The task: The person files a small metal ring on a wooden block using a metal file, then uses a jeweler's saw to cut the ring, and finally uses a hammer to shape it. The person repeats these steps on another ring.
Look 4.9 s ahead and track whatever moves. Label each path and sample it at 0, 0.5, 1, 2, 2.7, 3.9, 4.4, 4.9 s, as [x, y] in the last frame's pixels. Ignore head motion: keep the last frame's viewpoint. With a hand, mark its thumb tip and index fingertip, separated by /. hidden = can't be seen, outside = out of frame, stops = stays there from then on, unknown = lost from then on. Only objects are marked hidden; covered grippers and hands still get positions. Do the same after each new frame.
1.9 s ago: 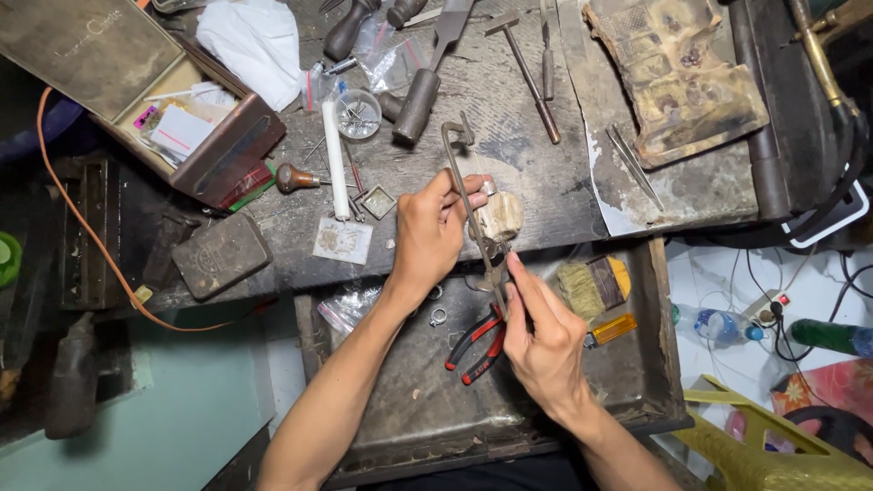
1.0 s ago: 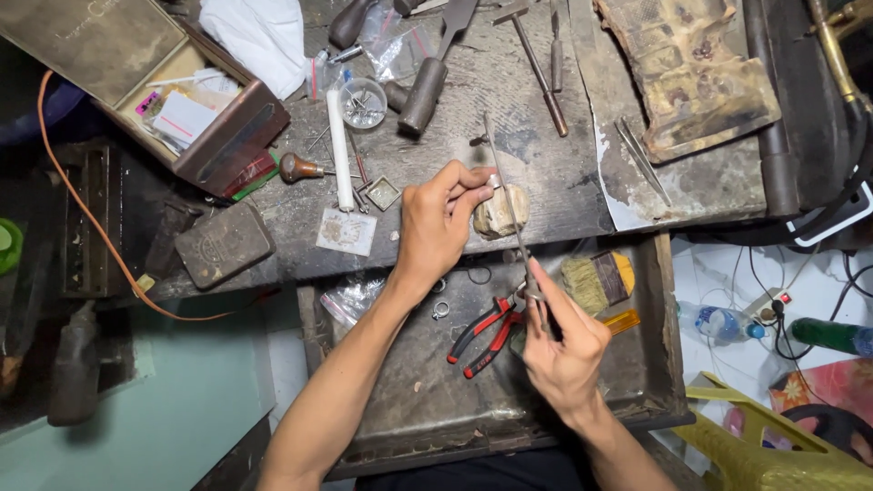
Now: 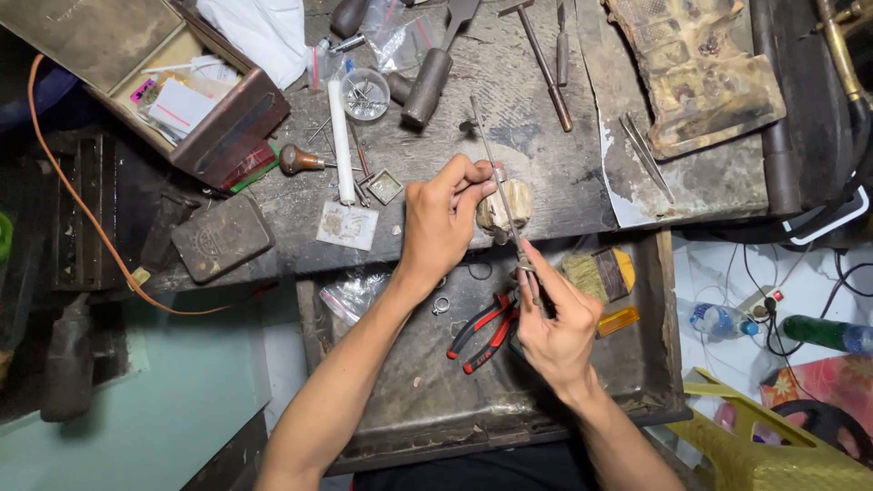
jeweler's saw with wooden handle: [506, 211] [484, 222] [489, 228] [574, 196] [554, 173] [606, 161] [575, 143] [580, 157]
small silver ring: [498, 175] [498, 176] [498, 176] [491, 181] [491, 257] [499, 256] [494, 242] [463, 218]
left hand: [493, 183]/[489, 186] [498, 183]/[493, 178] [493, 184]/[490, 177] [492, 189]/[489, 156] [503, 262]/[484, 250] [511, 263]/[497, 246] [498, 250]/[492, 226] [487, 244]/[482, 232]
right hand: [525, 276]/[522, 249] [520, 273]/[512, 248] [521, 284]/[516, 258] [536, 276]/[556, 245] [508, 263]/[524, 226] [534, 242]/[561, 207] [597, 199]/[624, 179] [614, 203]/[629, 190]

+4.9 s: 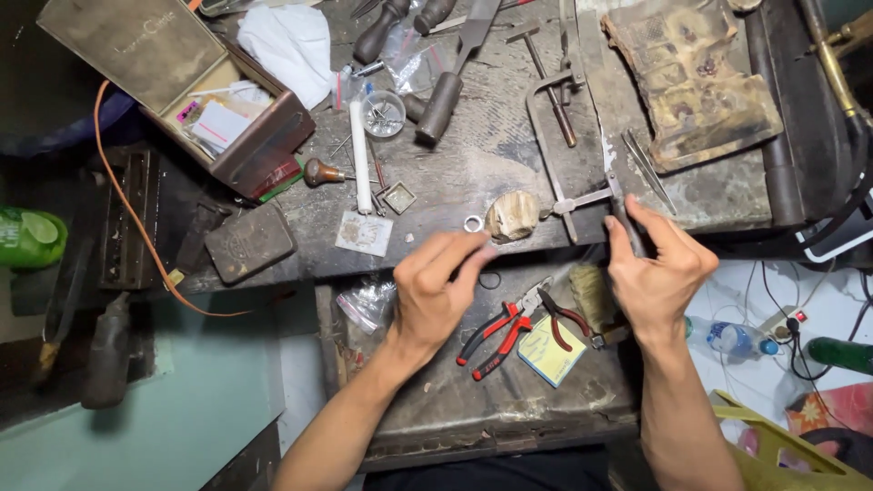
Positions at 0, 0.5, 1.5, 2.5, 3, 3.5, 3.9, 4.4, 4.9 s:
metal spring dividers: hidden [368, 6] outside [500, 219] [505, 267] [508, 259] [505, 256] stops
left hand: [494, 251]/[489, 239] [532, 280]/[548, 273] outside [476, 242]/[471, 239] [506, 296]/[519, 307] [501, 279]/[503, 310] [502, 278]/[501, 309] [499, 275]/[500, 304] [499, 275]/[503, 302]
right hand: [615, 214]/[629, 201] [601, 209]/[607, 199] [537, 239]/[511, 217] [516, 232]/[504, 224] [517, 267]/[512, 276] [520, 267]/[516, 264] [508, 259]/[510, 283] [511, 278]/[518, 250] [517, 270]/[519, 255]

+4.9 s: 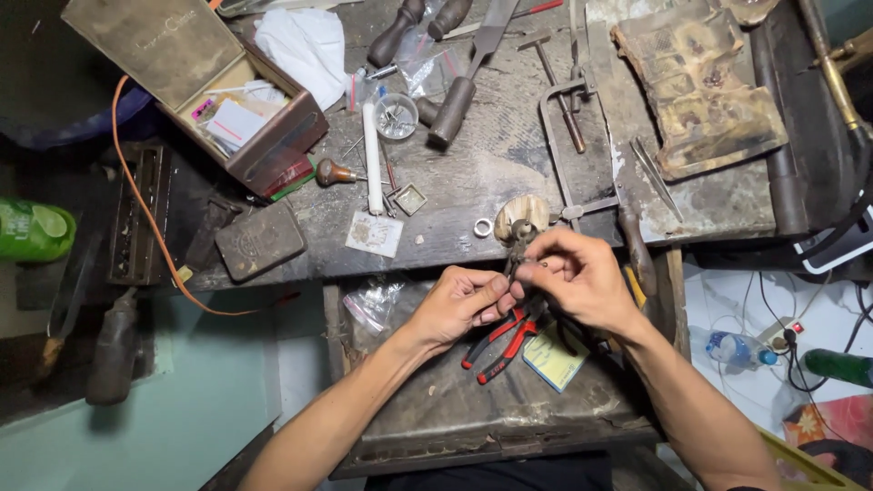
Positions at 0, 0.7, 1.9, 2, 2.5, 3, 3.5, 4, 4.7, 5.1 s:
small silver ring: [483, 228] [487, 228] [513, 210] [512, 208] [500, 201] [500, 207] [503, 208] [503, 210] [503, 210] [494, 210]
metal spring dividers: [518, 252] [569, 225] [567, 193] [568, 192] [566, 185] [564, 185] stops
left hand: [512, 276]/[515, 303] [482, 235]/[494, 207] [513, 215]/[517, 200] [513, 214]/[515, 193] [495, 212]/[496, 190] [499, 220]/[496, 185] [504, 216]/[503, 191] [504, 219]/[503, 196] [506, 218]/[503, 197] [492, 212]/[491, 204]
right hand: [527, 272]/[530, 257] [548, 238]/[562, 222] [549, 197]/[561, 182] [548, 196]/[560, 181] [549, 194]/[560, 182] [552, 198]/[561, 187] [545, 195]/[556, 182] [540, 203]/[549, 189] [537, 204]/[546, 191] [550, 195]/[550, 188]

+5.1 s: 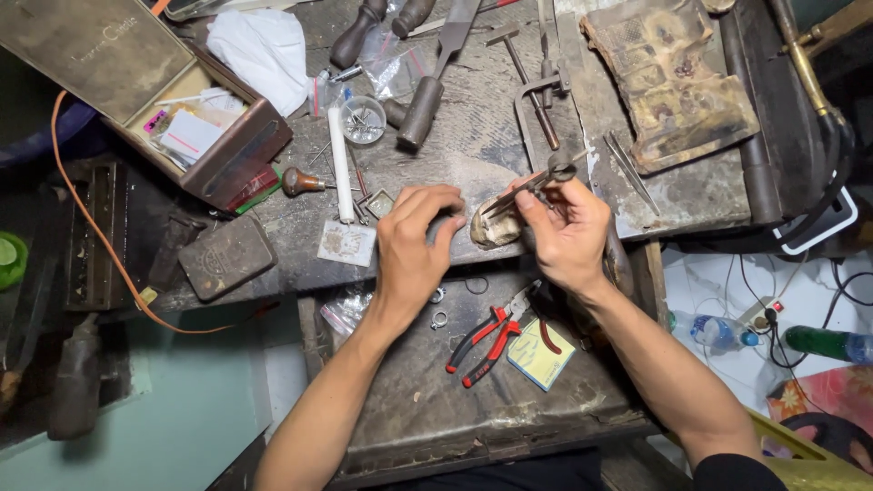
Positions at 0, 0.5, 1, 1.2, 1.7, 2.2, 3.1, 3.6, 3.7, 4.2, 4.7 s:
small silver ring: [465, 213] [452, 214] [452, 214] [452, 214] [452, 214] [454, 215] [482, 220] [485, 220] [485, 220] [485, 221] [469, 201]
metal spring dividers: [532, 187] [514, 208] [495, 206] [497, 209] [492, 206] [542, 177] [535, 190] stops
left hand: [464, 215]/[462, 207] [483, 235]/[499, 226] [478, 233]/[490, 252] [481, 240]/[492, 264] [480, 235]/[487, 263] [463, 225]/[472, 201] [481, 223]/[484, 204] [479, 223]/[484, 207] [480, 222]/[483, 206] [481, 223]/[483, 207] [465, 207]/[467, 198]
right hand: [523, 194]/[522, 186] [499, 218]/[500, 212] [511, 208]/[509, 224] [511, 210]/[507, 228] [496, 235]/[508, 186] [518, 195]/[521, 187] [521, 205]/[525, 200] [518, 207]/[522, 203] [519, 207]/[521, 202] [516, 207]/[522, 205] [520, 201]/[523, 197]

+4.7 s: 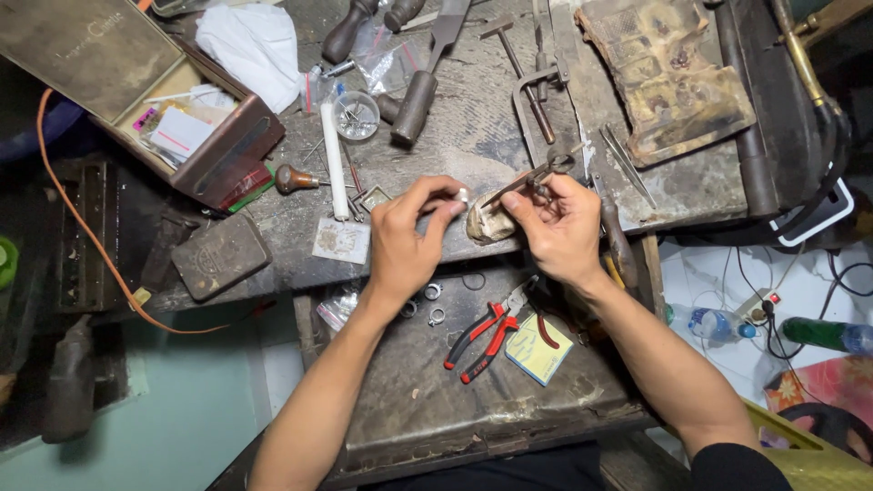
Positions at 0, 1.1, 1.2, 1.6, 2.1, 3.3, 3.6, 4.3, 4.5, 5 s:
small silver ring: [462, 195] [461, 207] [461, 207] [461, 207] [469, 200] [483, 212] stops
metal spring dividers: [531, 180] [494, 207] [494, 207] [508, 210] [537, 184] [534, 188] stops
left hand: [459, 201]/[461, 192] [473, 240]/[490, 238] [472, 241]/[489, 242] [473, 235]/[488, 222] [469, 204]/[476, 189] [478, 209]/[486, 204] stops
right hand: [515, 195]/[517, 191] [493, 225]/[502, 200] [506, 205]/[509, 227] [486, 220]/[490, 215] [511, 192]/[514, 181] [516, 194]/[518, 191] [514, 196]/[517, 193] stops

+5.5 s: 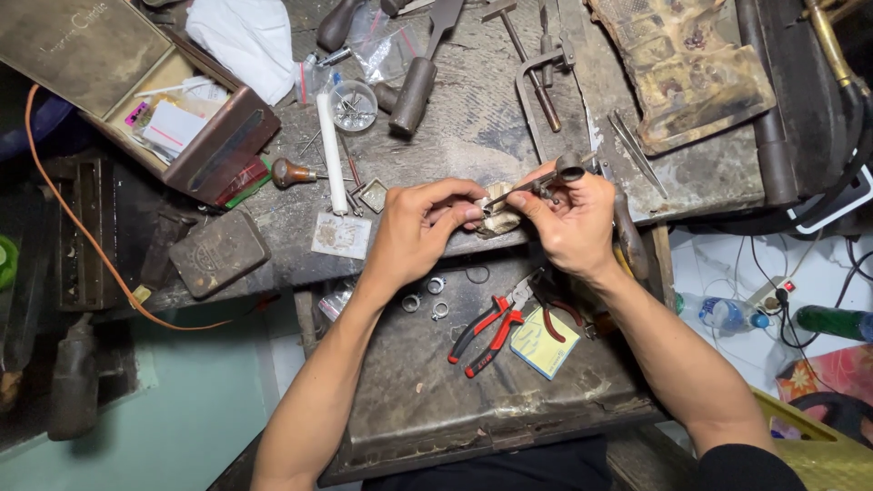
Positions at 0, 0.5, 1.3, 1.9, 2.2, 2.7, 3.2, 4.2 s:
left hand: [481, 209]/[487, 200] [478, 208]/[485, 199] [477, 209]/[487, 200] [475, 209]/[485, 199] [475, 209]/[484, 200] [466, 198]/[484, 192] [476, 211]/[487, 185] [475, 208]/[485, 187]

